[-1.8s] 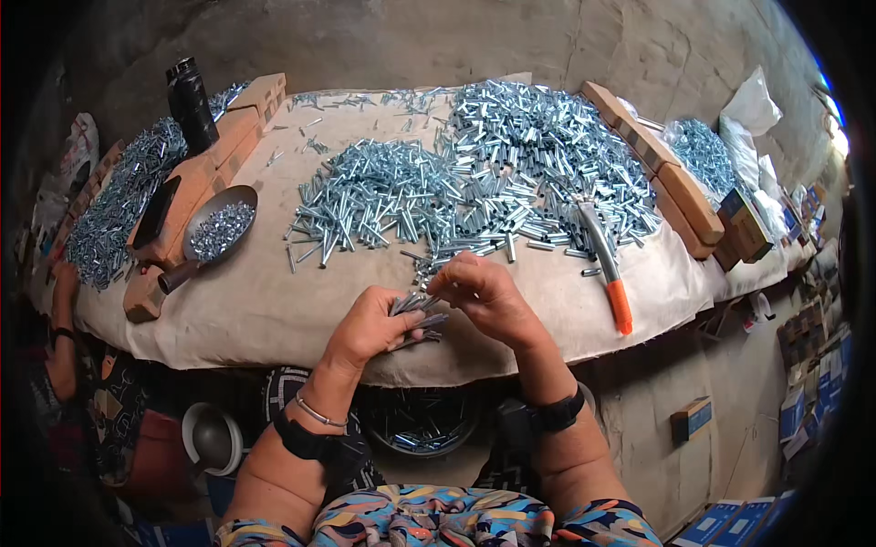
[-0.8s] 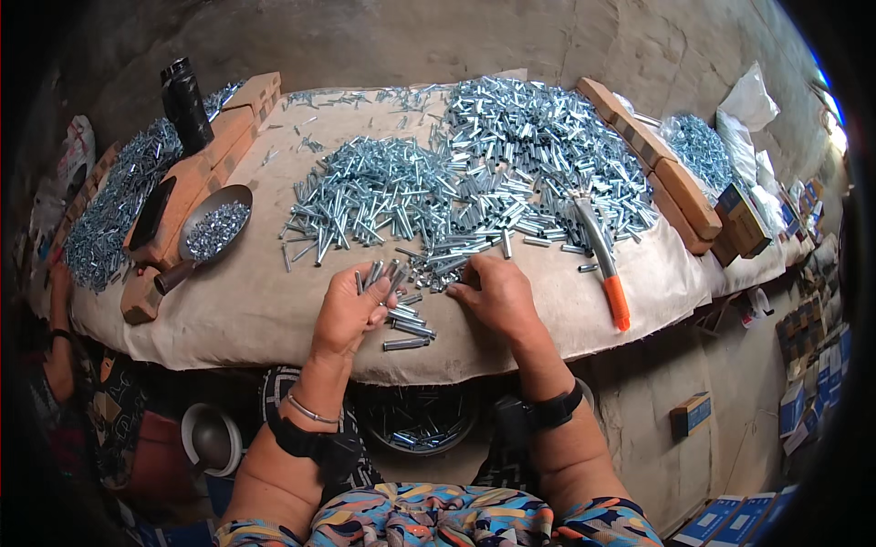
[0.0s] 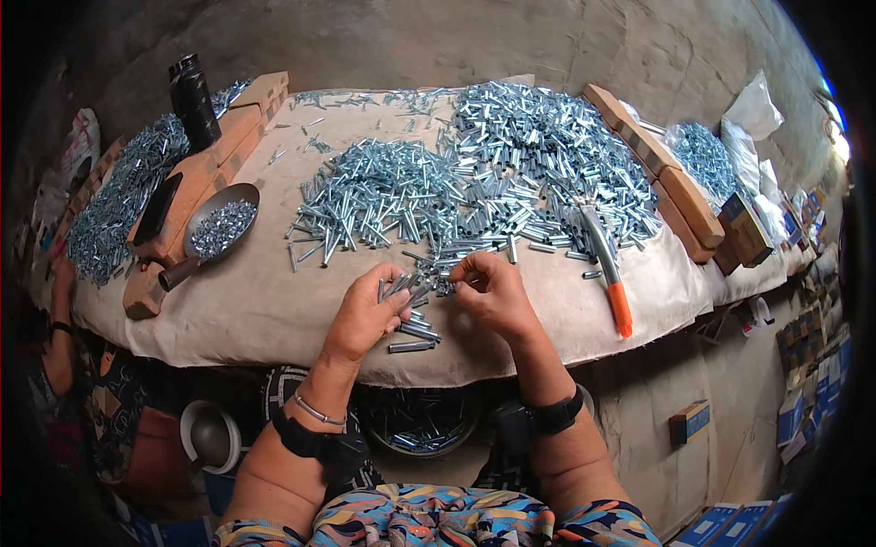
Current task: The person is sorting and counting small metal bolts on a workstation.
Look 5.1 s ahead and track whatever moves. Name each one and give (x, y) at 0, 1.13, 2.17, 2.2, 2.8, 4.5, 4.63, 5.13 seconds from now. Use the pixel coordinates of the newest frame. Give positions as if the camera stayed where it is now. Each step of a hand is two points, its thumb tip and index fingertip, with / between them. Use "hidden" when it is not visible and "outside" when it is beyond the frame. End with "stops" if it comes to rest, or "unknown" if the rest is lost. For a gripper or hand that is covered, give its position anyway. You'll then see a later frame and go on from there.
right hand: (462, 292)/(461, 276) (437, 282)/(440, 280) (450, 275)/(456, 290) (453, 273)/(460, 286) (453, 297)/(448, 288) (433, 279)/(444, 285) (432, 272)/(443, 282) (442, 266)/(447, 287)

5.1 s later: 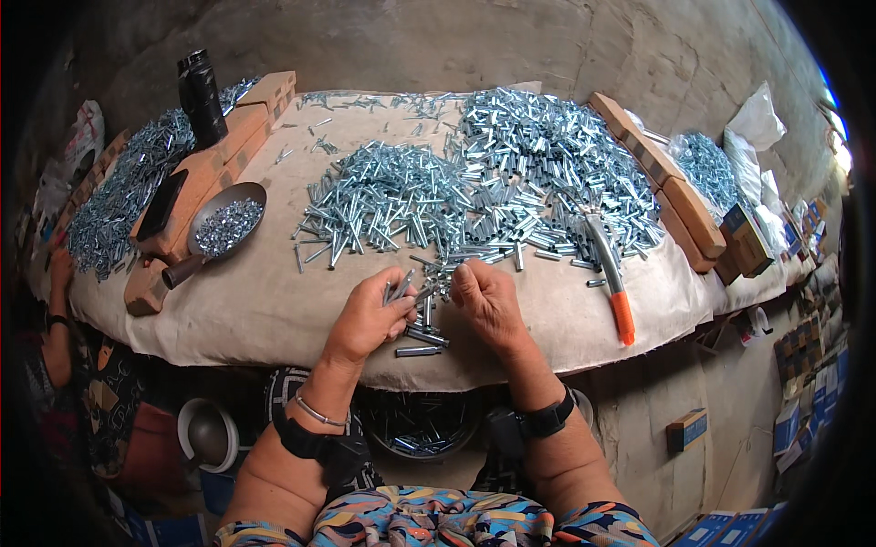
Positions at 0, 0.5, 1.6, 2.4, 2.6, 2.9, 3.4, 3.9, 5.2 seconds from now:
left hand: (414, 300)/(413, 295) (415, 302)/(415, 298) (420, 285)/(428, 297) (405, 282)/(413, 289) (409, 282)/(420, 289) (416, 289)/(424, 296) (422, 293)/(427, 292) (409, 287)/(419, 294) (423, 300)/(432, 303)
right hand: (452, 271)/(455, 293) (458, 272)/(459, 292) (440, 277)/(450, 257) (421, 299)/(428, 289) (460, 273)/(458, 260) (465, 280)/(462, 265) (451, 267)/(451, 257) (423, 297)/(437, 294) (446, 277)/(445, 256)

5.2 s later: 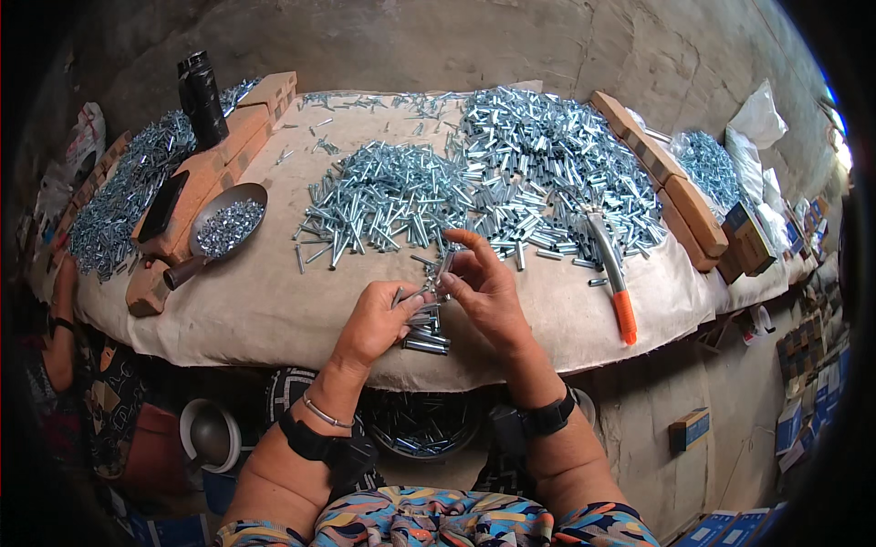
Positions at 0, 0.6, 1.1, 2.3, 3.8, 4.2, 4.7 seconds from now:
bunch of metal bolts: (411, 297) (403, 291) (409, 298) (419, 299) (396, 283) stops
left hand: (424, 300)/(432, 303) (417, 293)/(421, 294) (428, 300)/(430, 306) (433, 310)/(426, 319) (403, 271)/(404, 271) (409, 276)/(409, 279) (409, 276)/(409, 281)
right hand: (447, 277)/(445, 256) (426, 287)/(413, 270) (501, 270)/(490, 258) (441, 274)/(442, 259) (449, 294)/(447, 284) (431, 289)/(431, 283) (435, 280)/(441, 286)

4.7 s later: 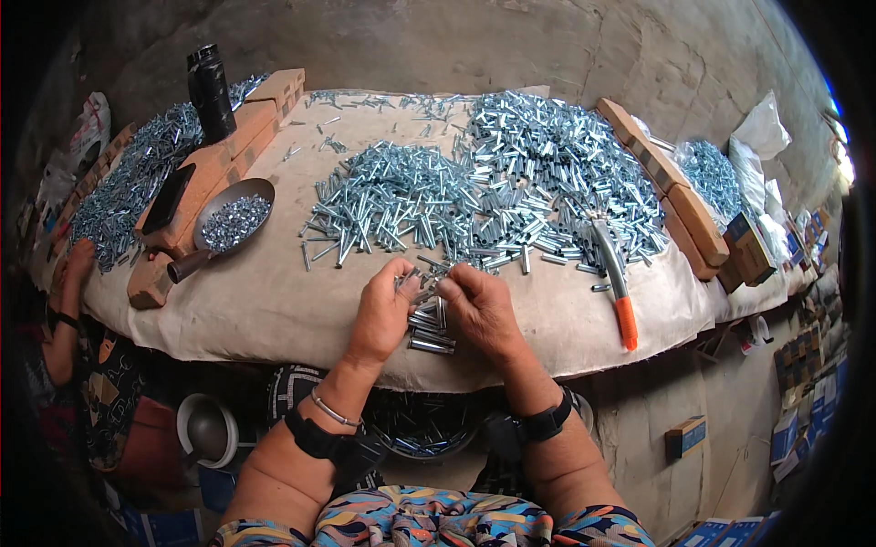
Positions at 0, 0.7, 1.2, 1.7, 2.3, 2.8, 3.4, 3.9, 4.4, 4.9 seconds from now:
left hand: (416, 277)/(416, 282) (417, 275)/(419, 282) (414, 274)/(415, 278) (427, 282)/(426, 284) (430, 287)/(429, 294) (429, 287)/(429, 292) (428, 283)/(428, 291) (425, 290)/(426, 293) (414, 275)/(422, 279) (435, 297)/(430, 299)
right hand: (443, 282)/(448, 288) (453, 276)/(453, 293) (458, 292)/(462, 290) (454, 290)/(452, 279) (448, 284)/(455, 289) (449, 280)/(453, 286) (460, 273)/(460, 296) (464, 286)/(473, 286) (466, 288)/(470, 280) (443, 295)/(445, 288)

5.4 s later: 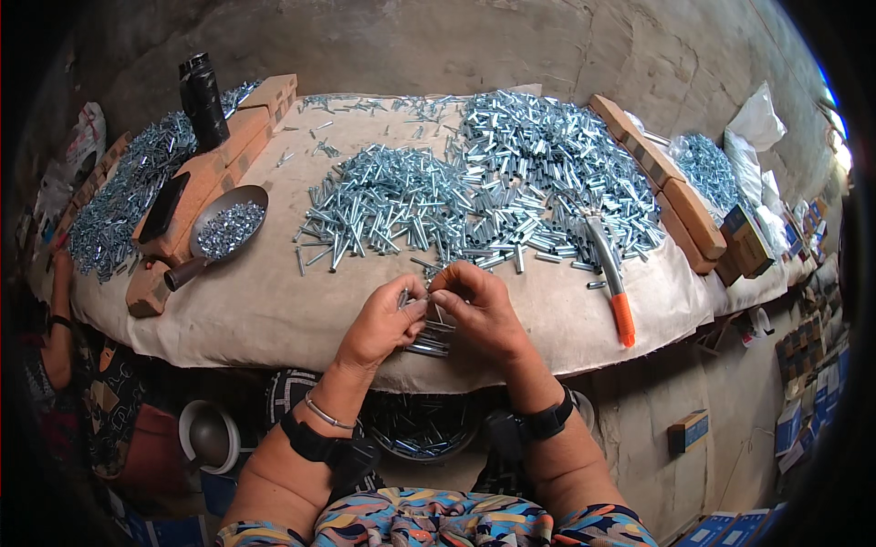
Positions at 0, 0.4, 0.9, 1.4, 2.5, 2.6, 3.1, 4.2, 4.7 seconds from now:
left hand: (430, 299)/(424, 302) (429, 298)/(422, 304) (426, 299)/(419, 303) (433, 306)/(426, 309) (412, 278)/(419, 285) (414, 278)/(421, 283) (420, 277)/(425, 273) (414, 275)/(418, 266) (401, 274)/(410, 264)
right hand: (434, 295)/(440, 291) (437, 285)/(444, 292) (448, 276)/(452, 292) (436, 292)/(446, 295) (435, 301)/(436, 287) (433, 301)/(434, 287) (427, 303)/(429, 294) (433, 282)/(439, 293) (427, 293)/(435, 297)

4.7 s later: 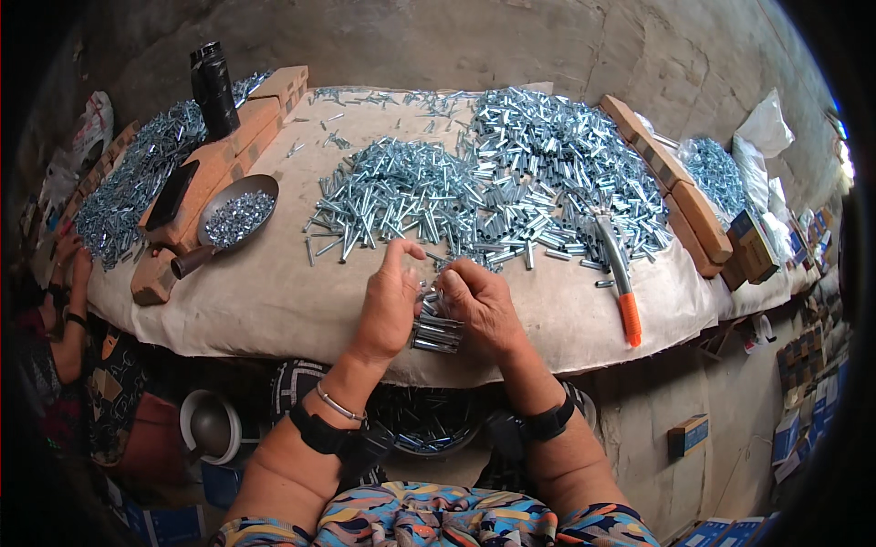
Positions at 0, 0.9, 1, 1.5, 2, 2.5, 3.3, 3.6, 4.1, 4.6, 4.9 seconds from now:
curved metal tool with orange handle: (621, 279) (621, 279) (621, 279) (621, 279) (619, 268) (622, 269) (608, 193) (608, 224) (607, 248) (605, 248) (604, 276)
bunch of metal bolts: (427, 298) (424, 318) (424, 334) hidden hidden hidden hidden hidden hidden hidden hidden
batch of sleeved anchor bolts: (437, 332) (433, 348) (432, 353) hidden hidden hidden hidden hidden hidden hidden hidden
left hand: (414, 266)/(422, 256) (406, 284)/(405, 283) (411, 306)/(411, 304) (414, 305)/(424, 317) (430, 321)/(443, 321) (438, 315)/(449, 319) (435, 318)/(445, 326) (431, 306)/(437, 314) (399, 272)/(403, 274) (392, 267)/(396, 266) (416, 289)/(417, 292)
right hand: (439, 286)/(446, 290) (441, 312)/(447, 299) (447, 328)/(451, 315) (484, 307)/(488, 305) (608, 267)/(619, 260) (615, 283)/(620, 277) (600, 206)/(609, 201) (594, 236)/(591, 236) (566, 251)/(590, 235) (557, 253)/(582, 238) (570, 291)/(582, 267)

